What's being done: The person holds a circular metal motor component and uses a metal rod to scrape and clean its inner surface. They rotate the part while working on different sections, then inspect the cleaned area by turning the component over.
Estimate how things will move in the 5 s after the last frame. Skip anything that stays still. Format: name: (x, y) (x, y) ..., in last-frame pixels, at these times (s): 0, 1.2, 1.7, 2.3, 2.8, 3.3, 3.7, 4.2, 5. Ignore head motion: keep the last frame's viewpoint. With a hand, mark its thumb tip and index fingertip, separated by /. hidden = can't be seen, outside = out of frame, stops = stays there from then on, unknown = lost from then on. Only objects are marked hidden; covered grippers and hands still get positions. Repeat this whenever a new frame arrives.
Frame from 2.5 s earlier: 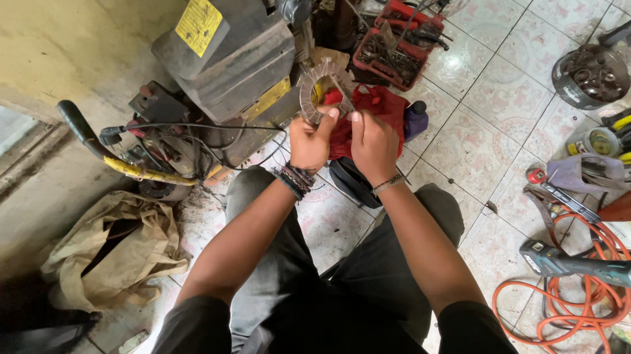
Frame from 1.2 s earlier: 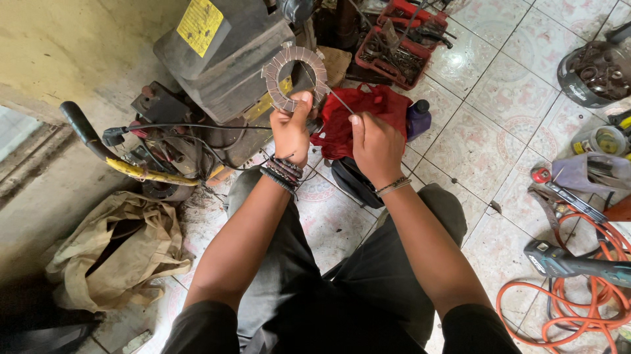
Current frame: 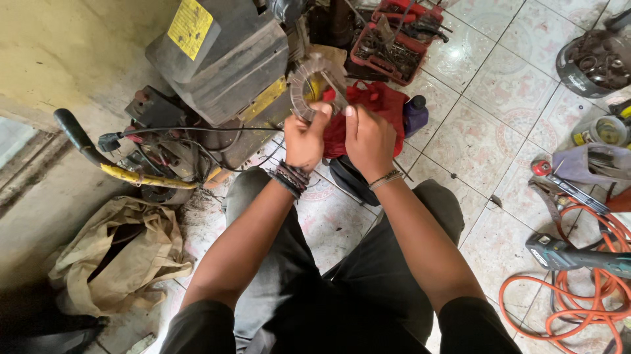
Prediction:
ring-shaped metal clutch plate: (317, 88) (336, 98) (319, 84) (309, 84) (282, 75) (320, 85) (314, 84) (295, 80) (338, 100)
thin metal hacksaw blade: (357, 114) (379, 117) (363, 122) (361, 120) (366, 123) (361, 119) (360, 120) (363, 121) (378, 119)
left hand: (329, 110)/(333, 112) (345, 124)/(347, 114) (330, 107)/(333, 98) (323, 102)/(327, 95) (297, 92)/(300, 86) (330, 106)/(332, 100) (326, 104)/(330, 98) (309, 97)/(312, 90) (346, 124)/(351, 115)
right hand: (349, 108)/(352, 120) (364, 109)/(359, 106) (356, 113)/(347, 123) (349, 116)/(357, 127) (351, 115)/(357, 127) (353, 110)/(349, 117) (348, 112)/(352, 122) (350, 117)/(360, 128) (365, 107)/(360, 105)

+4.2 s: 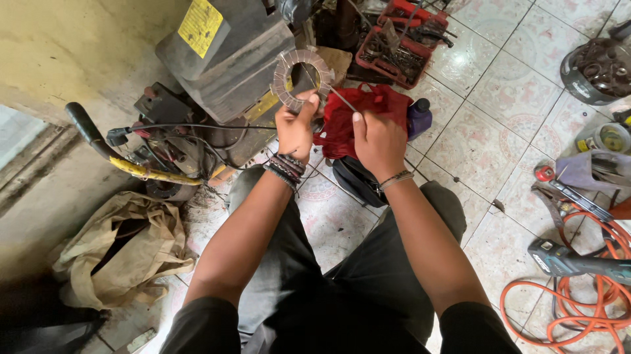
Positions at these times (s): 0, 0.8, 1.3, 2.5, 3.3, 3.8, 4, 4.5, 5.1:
ring-shaped metal clutch plate: (302, 80) (343, 100) (323, 88) (332, 94) (321, 87) (304, 81) (283, 71) (339, 95) (342, 111)
thin metal hacksaw blade: (367, 122) (382, 120) (369, 121) (366, 125) (361, 122) (360, 125) (367, 125) (372, 119) (380, 120)
left hand: (314, 96)/(318, 90) (351, 124)/(355, 116) (333, 106)/(338, 99) (342, 112)/(345, 111) (331, 105)/(336, 101) (315, 99)/(321, 95) (297, 88)/(301, 83) (357, 117)/(358, 102) (345, 131)/(351, 125)
right hand: (355, 117)/(364, 128) (370, 108)/(365, 105) (364, 110)/(352, 111) (355, 112)/(357, 120) (353, 111)/(353, 123) (351, 118)/(349, 121) (356, 119)/(360, 127) (363, 105)/(353, 99) (368, 109)/(360, 108)

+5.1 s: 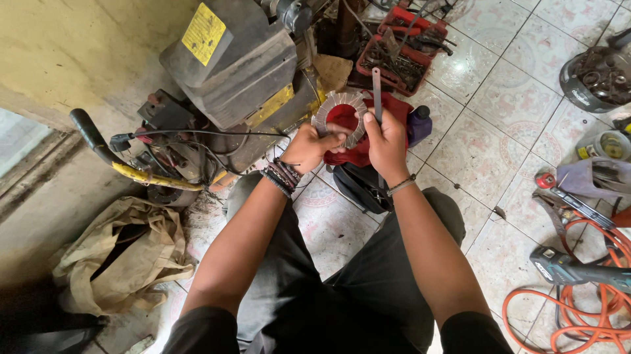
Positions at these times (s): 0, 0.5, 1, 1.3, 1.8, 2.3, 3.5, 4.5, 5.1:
ring-shaped metal clutch plate: (342, 119) (328, 103) (329, 106) (331, 106) (309, 95) (328, 103) (333, 101) (290, 83) (354, 113)
thin metal hacksaw blade: (380, 128) (373, 130) (370, 129) (371, 130) (372, 133) (379, 133) (371, 126) (372, 135) (393, 121)
left hand: (345, 138)/(351, 132) (333, 120)/(339, 113) (335, 122)/(341, 115) (337, 122)/(343, 115) (316, 109)/(323, 104) (334, 119)/(339, 112) (343, 126)/(347, 116) (308, 103)/(309, 92) (350, 131)/(352, 126)
right hand: (368, 117)/(359, 116) (365, 120)/(354, 123) (360, 121)/(357, 123) (361, 122)/(359, 125) (360, 122)/(361, 131) (365, 119)/(357, 113) (363, 115)/(359, 127) (361, 124)/(362, 134) (379, 113)/(374, 109)

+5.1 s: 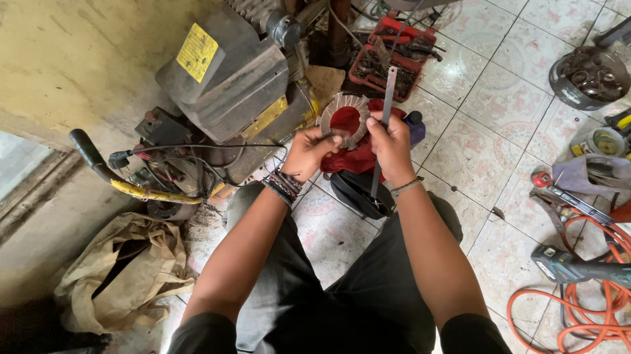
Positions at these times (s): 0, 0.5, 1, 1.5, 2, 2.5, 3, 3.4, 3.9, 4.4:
ring-shaped metal clutch plate: (345, 121) (325, 124) (318, 121) (290, 110) (330, 125) (332, 127) (328, 122) (319, 116) (310, 111) (335, 132)
thin metal hacksaw blade: (384, 128) (375, 142) (375, 143) (379, 140) (373, 132) stops
left hand: (341, 139)/(344, 134) (337, 139)/(340, 129) (329, 135)/(333, 125) (305, 125)/(308, 113) (341, 146)/(344, 131) (340, 147)/(346, 135) (337, 139)/(341, 129) (329, 134)/(334, 123) (321, 130)/(323, 119) (342, 149)/(349, 138)
right hand: (370, 121)/(365, 116) (360, 128)/(362, 147) (354, 127)/(369, 155) (359, 132)/(372, 153) (358, 125)/(355, 120) (371, 122)/(359, 125) (358, 127)/(357, 140) (358, 127)/(364, 147) (363, 123)/(350, 124) (363, 124)/(356, 119)

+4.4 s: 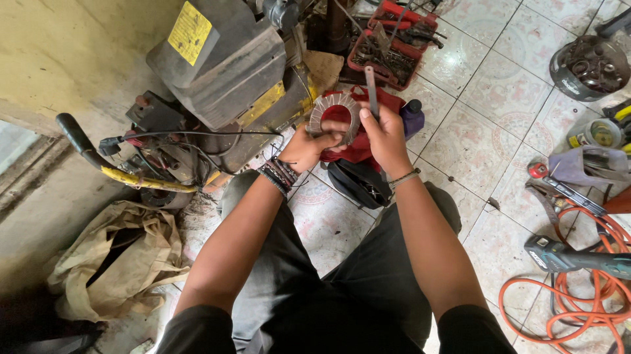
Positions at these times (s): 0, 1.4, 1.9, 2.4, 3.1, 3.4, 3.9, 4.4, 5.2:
ring-shaped metal clutch plate: (335, 120) (326, 113) (303, 101) (327, 115) (331, 110) (320, 104) (328, 110) (295, 92) (316, 100)
thin metal hacksaw blade: (377, 123) (374, 136) (384, 131) (369, 133) (384, 132) (378, 131) (375, 129) (389, 129) (362, 121)
left hand: (341, 138)/(349, 126) (335, 129)/(344, 115) (314, 121)/(321, 105) (336, 133)/(343, 118) (335, 129)/(341, 119) (329, 122)/(334, 111) (335, 127)/(341, 116) (302, 108)/(307, 99) (323, 113)/(327, 103)
right hand: (364, 112)/(357, 106) (354, 118)/(364, 142) (361, 119)/(374, 142) (352, 120)/(352, 114) (374, 111)/(356, 125) (367, 114)/(353, 131) (361, 114)/(354, 132) (368, 111)/(369, 131) (361, 118)/(347, 109)

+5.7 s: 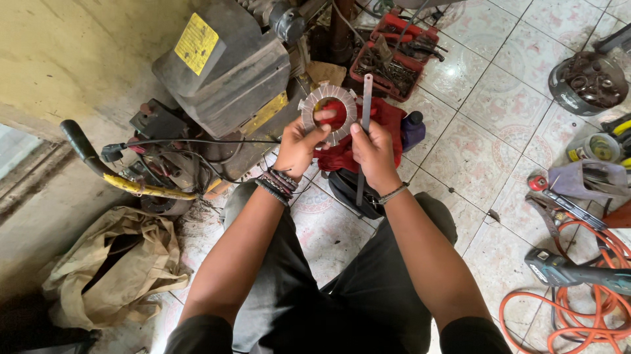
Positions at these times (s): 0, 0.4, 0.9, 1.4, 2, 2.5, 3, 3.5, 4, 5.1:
ring-shaped metal clutch plate: (329, 113) (328, 100) (314, 95) (316, 96) (323, 107) (320, 66) (328, 65) (328, 58) (327, 54) (334, 65)
thin metal hacksaw blade: (364, 138) (360, 132) (356, 127) (357, 122) (349, 130) (361, 104) stops
left hand: (330, 127)/(332, 115) (342, 122)/(346, 130) (326, 111)/(336, 118) (326, 117)/(334, 125) (339, 121)/(347, 134) (333, 84)/(342, 91) (341, 89)/(354, 100) (341, 79)/(346, 93) (333, 74)/(349, 75) (339, 96)/(342, 107)
right hand: (354, 125)/(354, 142) (354, 117)/(349, 129) (357, 122)/(359, 104) (357, 125)/(360, 100) (348, 136)/(352, 102) (362, 116)/(360, 84) (358, 121)/(359, 95) (362, 123)/(361, 97) (365, 122)/(360, 98) (366, 120)/(360, 92)

